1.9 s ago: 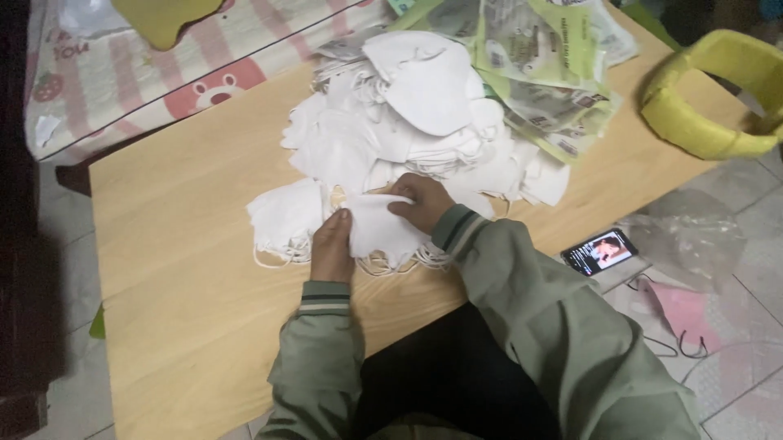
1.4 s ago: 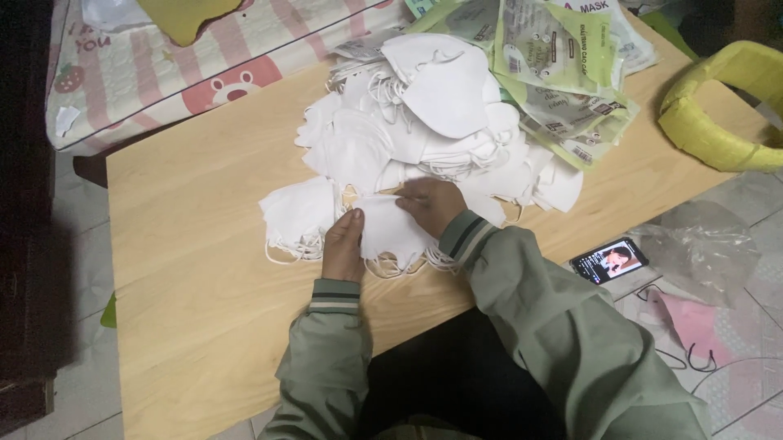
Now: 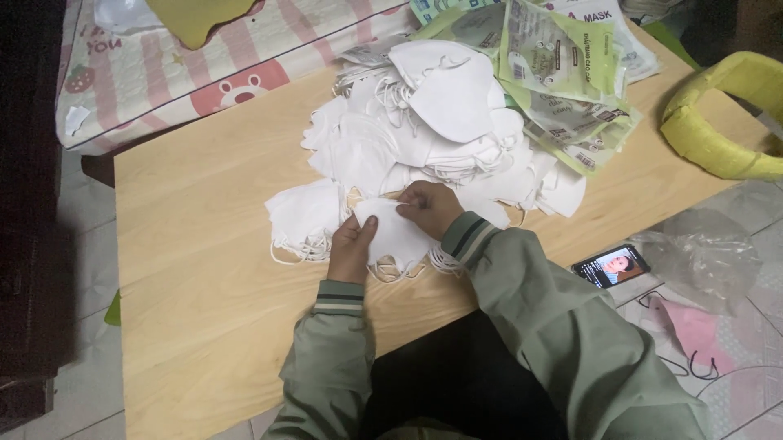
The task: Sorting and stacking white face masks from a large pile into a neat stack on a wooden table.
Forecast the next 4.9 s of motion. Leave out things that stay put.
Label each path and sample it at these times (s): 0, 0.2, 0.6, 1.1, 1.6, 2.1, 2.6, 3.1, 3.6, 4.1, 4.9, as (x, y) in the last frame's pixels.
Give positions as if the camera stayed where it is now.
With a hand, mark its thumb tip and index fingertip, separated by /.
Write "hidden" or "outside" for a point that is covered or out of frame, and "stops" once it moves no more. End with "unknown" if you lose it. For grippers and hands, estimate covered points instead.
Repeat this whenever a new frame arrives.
stack of white face masks: (389, 238) (372, 226) (371, 228) (378, 229) (381, 239) (381, 242) (388, 246) (381, 235) (380, 237) (384, 246) (384, 237)
white face mask: (394, 230) (373, 221) (372, 223) (378, 223) hidden hidden hidden hidden hidden hidden hidden
white face mask: hidden hidden (450, 220) (449, 244) (396, 240) (398, 240) (394, 240) (384, 227) (382, 228) hidden hidden
white face mask: hidden hidden hidden hidden hidden hidden hidden (455, 219) (457, 235) (399, 244) (387, 231)
left hand: (370, 219)/(373, 209) (342, 214)/(344, 206) (345, 215)/(336, 201) (353, 220)/(328, 194) (346, 214)/(343, 192) (343, 213)/(348, 194) (370, 225)/(347, 190) (359, 223)/(361, 207) (360, 220)/(363, 211) (378, 225)/(368, 225) (366, 225)/(367, 214)
right hand: (403, 209)/(402, 202) (428, 195)/(427, 184) (452, 219)/(457, 191) (439, 218)/(436, 209) (391, 215)/(391, 210) (391, 213)/(391, 211) (385, 211)/(383, 206) (466, 214)/(462, 195) (457, 215)/(453, 205) (395, 222)/(395, 213) (464, 217)/(465, 198)

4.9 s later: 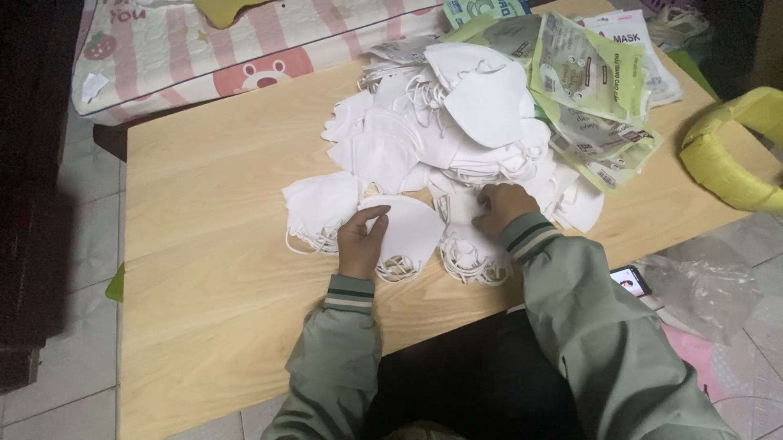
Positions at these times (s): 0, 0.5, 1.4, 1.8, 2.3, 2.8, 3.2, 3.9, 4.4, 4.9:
stack of white face masks: (401, 233) (399, 233) (396, 230) (390, 232) (400, 241) (398, 231) (401, 232) (407, 238) (414, 247) (397, 234)
white face mask: (469, 220) (477, 232) (399, 223) hidden hidden hidden hidden hidden hidden hidden
white face mask: hidden hidden (470, 222) (440, 218) (403, 231) (402, 223) (404, 224) (410, 229) hidden hidden
white face mask: hidden hidden hidden hidden hidden (470, 222) (488, 230) (480, 242) (437, 241) (449, 237)
left hand: (385, 220)/(387, 209) (382, 213)/(387, 207) (367, 209)/(369, 210) (372, 210)/(371, 204) (365, 201)/(368, 186) (374, 215)/(377, 200) (377, 216)/(381, 202) (394, 213)/(400, 205) (397, 221)/(404, 217) (370, 212)/(374, 210)
right hand: (481, 221)/(484, 203) (481, 221)/(479, 205) (487, 217)/(467, 194) (463, 214)/(443, 182) (421, 227)/(401, 199) (473, 233)/(481, 192) (494, 234)/(501, 207) (483, 211)/(479, 200) (446, 209)/(442, 204) (471, 209)/(466, 203)

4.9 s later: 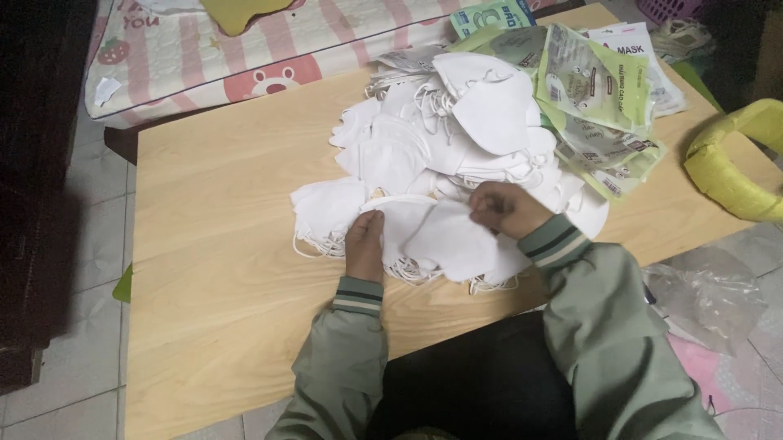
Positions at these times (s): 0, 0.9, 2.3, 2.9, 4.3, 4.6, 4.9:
stack of white face masks: (401, 237) (409, 244) (422, 240) (420, 235) (416, 242) stops
white face mask: (453, 241) (430, 237) (427, 232) (423, 228) hidden hidden hidden
white face mask: hidden hidden (490, 244) (492, 243) (435, 249) (431, 248) (428, 240)
left hand: (374, 216)/(379, 214) (369, 211)/(381, 213) (408, 218)/(405, 211) (394, 214)/(376, 193) (389, 213)/(405, 209) (405, 219)/(403, 207) (402, 221)/(409, 213)
right hand: (475, 214)/(471, 208) (447, 208)/(441, 203) (486, 223)/(491, 201) (500, 233)/(500, 213) (433, 233)/(434, 222) (429, 228)/(431, 218) (443, 212)/(443, 199)

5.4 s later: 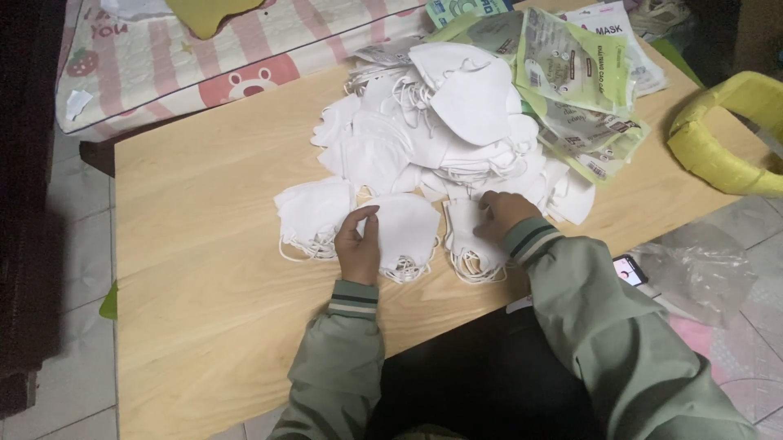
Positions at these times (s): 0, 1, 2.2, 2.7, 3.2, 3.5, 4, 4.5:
white face mask: (473, 230) (475, 230) (419, 243) (410, 236) (410, 232) (411, 232) (406, 230) hidden
white face mask: hidden hidden hidden hidden (477, 231) (477, 232) (478, 230) (416, 241)
right hand: (481, 232)/(485, 209) (483, 229)/(487, 211) (414, 237)/(416, 223) (436, 213)/(438, 196) (485, 227)/(487, 203) (487, 223)/(490, 206) (486, 209)/(481, 199) (415, 215)/(415, 203)

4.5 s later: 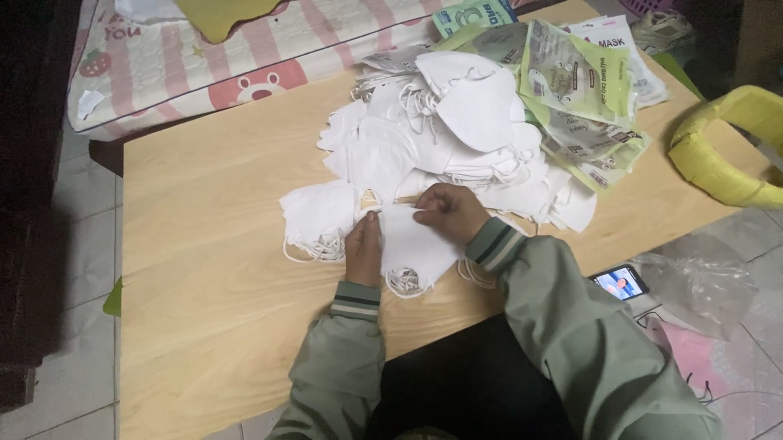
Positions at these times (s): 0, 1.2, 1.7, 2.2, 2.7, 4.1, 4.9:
stack of white face masks: (409, 249) (393, 243) (405, 245) stops
white face mask: hidden (434, 227) (408, 236) (409, 235) (408, 234) hidden hidden
white face mask: hidden hidden hidden (476, 238) (478, 235) (410, 237) (411, 236)
left hand: (367, 215)/(384, 214) (355, 214)/(371, 214) (356, 211)/(364, 202) (378, 221)/(384, 210) (375, 222)/(380, 209) (379, 217)/(379, 214) (385, 221)/(384, 213)
right hand: (418, 219)/(418, 207) (459, 210)/(459, 195) (431, 215)/(432, 208) (471, 213)/(474, 203) (487, 232)/(490, 216) (475, 227)/(479, 206) (476, 242)/(472, 218)

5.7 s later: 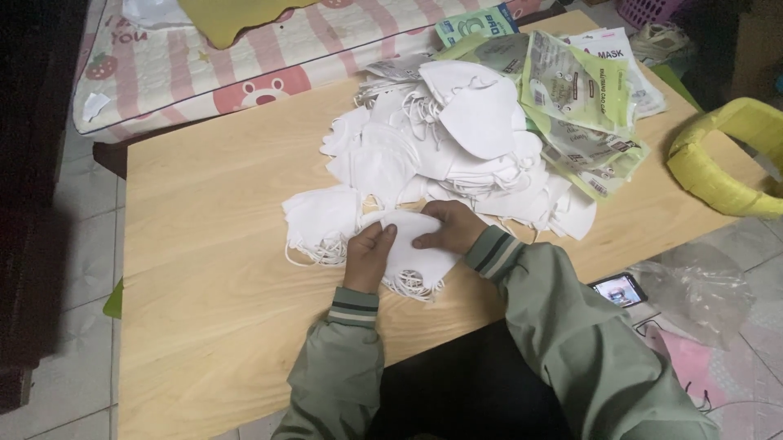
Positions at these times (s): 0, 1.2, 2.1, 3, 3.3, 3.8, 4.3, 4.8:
stack of white face masks: (409, 254) (401, 247) (370, 221) (332, 218) (353, 214) (376, 217) (376, 224) (376, 224)
white face mask: hidden (473, 247) (370, 218) (335, 218) (357, 215) (379, 218) (380, 224) hidden
white face mask: hidden hidden hidden hidden (411, 210) (434, 211) (436, 222) (403, 228)
left hand: (384, 230)/(393, 228) (372, 221)/(374, 216) (371, 241)/(334, 212) (305, 211)/(300, 206) (325, 205)/(330, 205) (351, 205)/(353, 205) (356, 209)/(359, 214) (360, 208)/(361, 212)
right hand: (416, 245)/(419, 227) (472, 234)/(470, 226) (418, 211)/(413, 204) (397, 189)/(394, 190) (423, 189)/(423, 183) (445, 183)/(443, 184) (438, 192)/(438, 190) (409, 196)/(410, 194)

